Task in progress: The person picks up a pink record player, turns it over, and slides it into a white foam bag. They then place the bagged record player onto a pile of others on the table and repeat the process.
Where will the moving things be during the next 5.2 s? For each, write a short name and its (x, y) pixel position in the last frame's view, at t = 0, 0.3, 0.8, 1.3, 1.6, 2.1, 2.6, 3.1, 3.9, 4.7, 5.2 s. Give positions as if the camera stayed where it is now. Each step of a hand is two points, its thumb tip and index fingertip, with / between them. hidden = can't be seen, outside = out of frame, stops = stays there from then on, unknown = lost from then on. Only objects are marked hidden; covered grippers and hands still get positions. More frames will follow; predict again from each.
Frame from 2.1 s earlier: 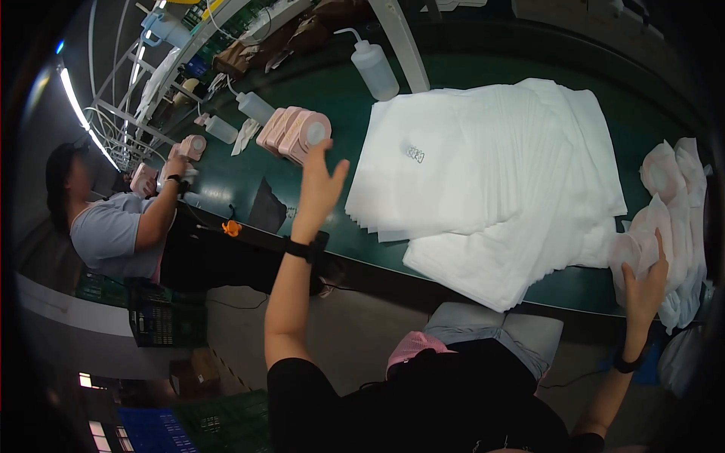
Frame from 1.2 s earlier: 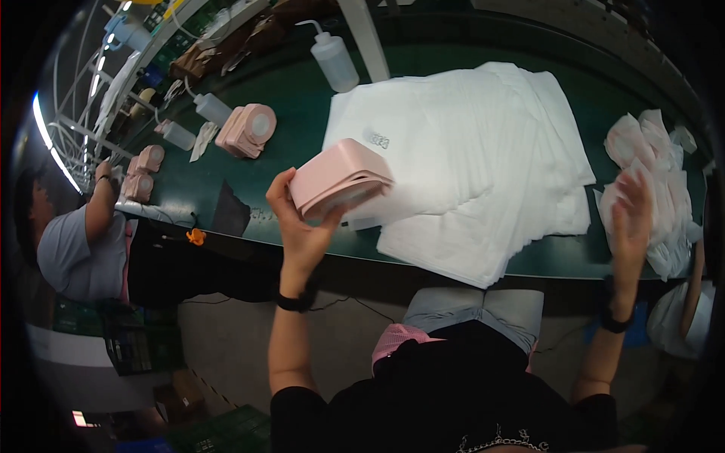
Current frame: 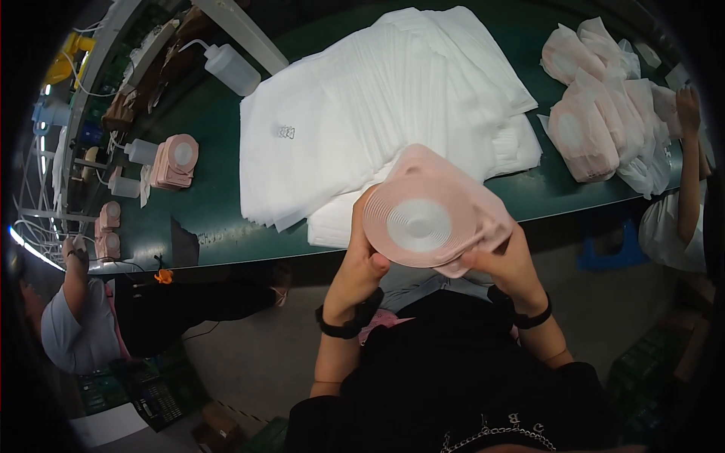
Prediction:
pink record player: (436, 212) (490, 169) (509, 152) (508, 151) (460, 204) (643, 215) (550, 205) (440, 192) (493, 211) (516, 218) (546, 294)
white foam bag: (294, 147) (294, 147) (327, 145) (327, 153) (283, 174) (293, 178) (301, 176) (348, 181) (437, 166) (475, 193) (525, 264)
left hand: (383, 260)/(381, 187) (373, 203)/(334, 169) (381, 197)/(374, 167) (369, 199)/(360, 173) (491, 274)/(399, 141) (357, 232)/(345, 215) (350, 222)/(342, 215) (379, 210)/(385, 204) (456, 212)/(453, 209) (380, 239)/(295, 175) (463, 221)/(447, 188)
right hand: (460, 258)/(469, 190) (542, 190)/(482, 175) (542, 181)/(474, 177) (534, 181)/(467, 176) (519, 218)/(470, 200) (645, 275)/(644, 219) (586, 253)/(569, 213) (493, 216)/(449, 185) (510, 241)/(505, 205) (545, 275)/(551, 241) (627, 286)/(629, 267)

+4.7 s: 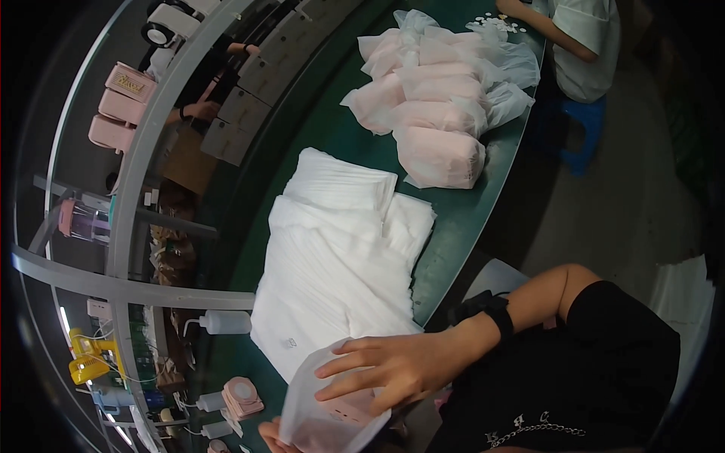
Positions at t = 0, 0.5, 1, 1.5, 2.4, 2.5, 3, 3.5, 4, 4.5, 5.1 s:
pink record player: (340, 405) (397, 402) (427, 399) (439, 296) (483, 149) (476, 156) (455, 153) stops
pink record player: (244, 396) (244, 396) (244, 396) (244, 396) (255, 411) (254, 409) (302, 406) (385, 356) (407, 351) (398, 299) (409, 281)
white foam bag: (331, 399) (379, 400) (418, 400) (428, 305) (478, 154) (470, 161) (453, 153) stops
left hand: (309, 431)/(279, 428) (374, 380)/(360, 366) (377, 434)/(349, 415) (387, 372)/(354, 350) (251, 412)/(235, 411) (253, 413)/(236, 409) (278, 429)/(268, 429) (359, 395)/(322, 382) (393, 378)/(371, 359) (340, 378)/(333, 366) (351, 378)/(336, 370)
right hand: (380, 410)/(360, 404) (377, 421)/(364, 417) (394, 366)/(383, 360) (422, 341)/(397, 297) (454, 204)/(431, 174) (433, 233)/(413, 202) (367, 381)/(353, 352) (393, 385)/(377, 343) (411, 389)/(369, 360) (407, 326)/(385, 331) (420, 308)/(415, 277)

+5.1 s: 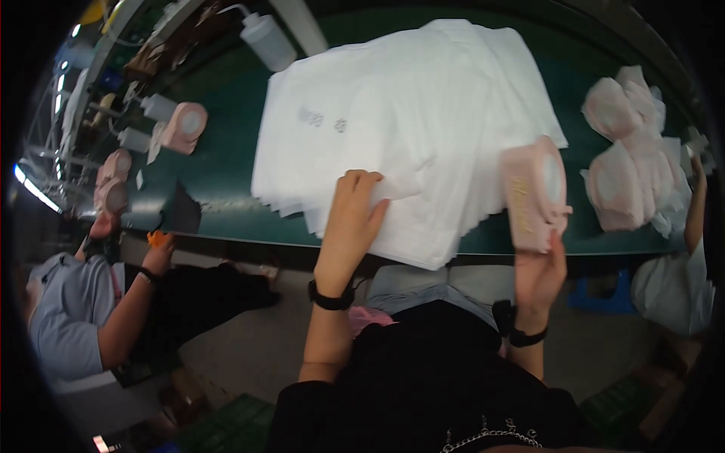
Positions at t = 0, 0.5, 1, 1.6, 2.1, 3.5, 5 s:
pink record player: (535, 195) (560, 185) (557, 163) (566, 214) (591, 206) (521, 302) (537, 199)
white foam bag: (349, 142) (346, 143) (408, 153) (424, 142) (509, 152) (475, 264) (529, 198)
left hand: (382, 203)/(379, 177) (401, 185)/(400, 183) (425, 154)/(433, 157) (489, 180)/(483, 187) (550, 253)/(542, 249) (484, 228)/(483, 207) (450, 241)/(454, 197)
right hand: (553, 233)/(561, 204) (555, 247)/(530, 195) (550, 215)/(534, 169) (553, 246)/(545, 209) (582, 243)/(561, 213) (577, 323)/(593, 328) (538, 223)/(566, 191)

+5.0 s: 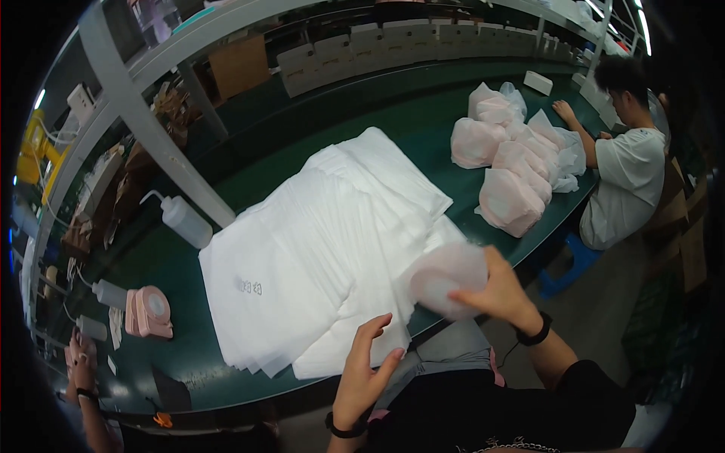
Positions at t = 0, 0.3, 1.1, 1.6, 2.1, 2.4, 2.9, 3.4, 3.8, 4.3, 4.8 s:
pink record player: (449, 281) (507, 235) (491, 231) stops
pink record player: (154, 311) (154, 311) (160, 344) (336, 336) (413, 319) (391, 347) (415, 303) (421, 291) (486, 257) (511, 232) (582, 274)
white foam bag: (444, 281) (506, 234) (491, 231) stops
left hand: (401, 349)/(388, 319) (318, 375)/(307, 351) (164, 345)/(145, 345) (320, 361)/(312, 338) (423, 358)/(387, 319) (372, 362)/(366, 327) outside/(329, 448) outside outside outside (305, 343)/(299, 341)
right hand: (459, 296)/(469, 259) (505, 232)/(523, 199) (487, 285)/(479, 277) (400, 376)/(390, 315) (452, 340)/(446, 291) (440, 386)/(430, 314) (439, 332)/(439, 300) (445, 318)/(446, 286) (487, 278)/(467, 287) (530, 273)/(528, 248) (610, 289)/(575, 247)

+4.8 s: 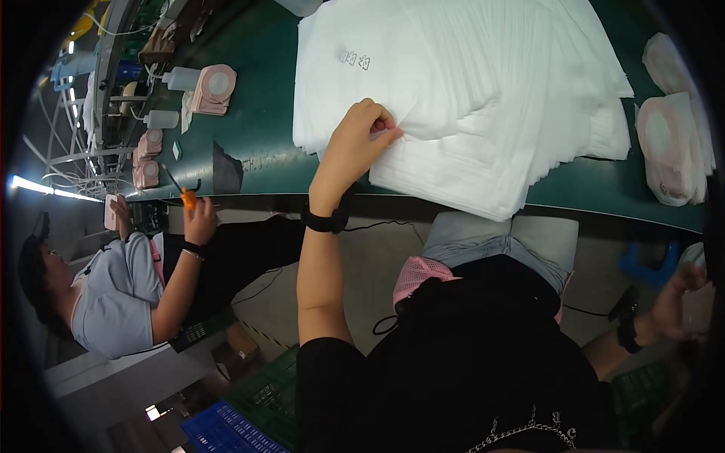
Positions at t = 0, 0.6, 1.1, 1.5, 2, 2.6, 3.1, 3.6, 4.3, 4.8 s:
pink record player: (698, 294) (598, 158) (554, 251) (566, 182) (537, 161) (530, 187) (524, 206) (541, 192) (517, 203) (508, 232)
white foam bag: (374, 74) (482, 132) (467, 154) (478, 115) (519, 137) (566, 216) (553, 192) (566, 191) (547, 205) (534, 227)
thin black cable: (380, 248) (380, 248) (380, 248) (380, 248) (380, 248) (380, 248) (380, 248) (399, 319) (390, 277) (379, 279)
left hand: (396, 128)/(390, 123) (523, 165)/(530, 159) (505, 136)/(507, 125) (545, 178)/(546, 157) (567, 222)/(580, 193) (448, 139)/(441, 99) (374, 256)/(369, 249) (408, 319)/(407, 314) (394, 273)/(393, 277) (362, 263)/(367, 261)

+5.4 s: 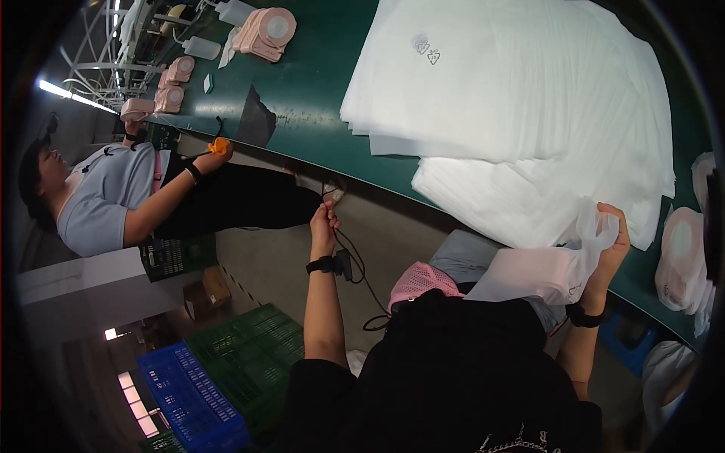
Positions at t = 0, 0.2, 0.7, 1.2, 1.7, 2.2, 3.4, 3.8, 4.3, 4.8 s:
pink record player: (535, 275) (534, 271) (533, 274) (531, 272) (539, 277) (532, 295) (551, 311) (660, 276) (701, 237) hidden
white foam bag: (547, 268) (546, 264) (544, 267) (544, 265) (550, 270) (540, 288) (551, 311) (660, 273) (702, 234) hidden
thin black cable: (347, 243) (348, 243) (344, 245) (347, 241) (382, 265) hidden hidden hidden hidden hidden
left hand: (322, 204)/(331, 202) (321, 207)/(332, 206) (319, 207)/(329, 206) (319, 202)/(330, 203) (378, 224)/(363, 206) (466, 274)/(469, 253) (564, 333)/(603, 287) (613, 310)/(634, 251) (595, 324)/(600, 273) (501, 373)/(502, 299)
right hand: (592, 219)/(596, 207) (592, 217)/(595, 204) (588, 221)/(594, 209) (589, 218)/(594, 207) (595, 224)/(601, 212) (579, 258)/(581, 252) (585, 334)/(582, 296) (658, 319)/(688, 291) unknown

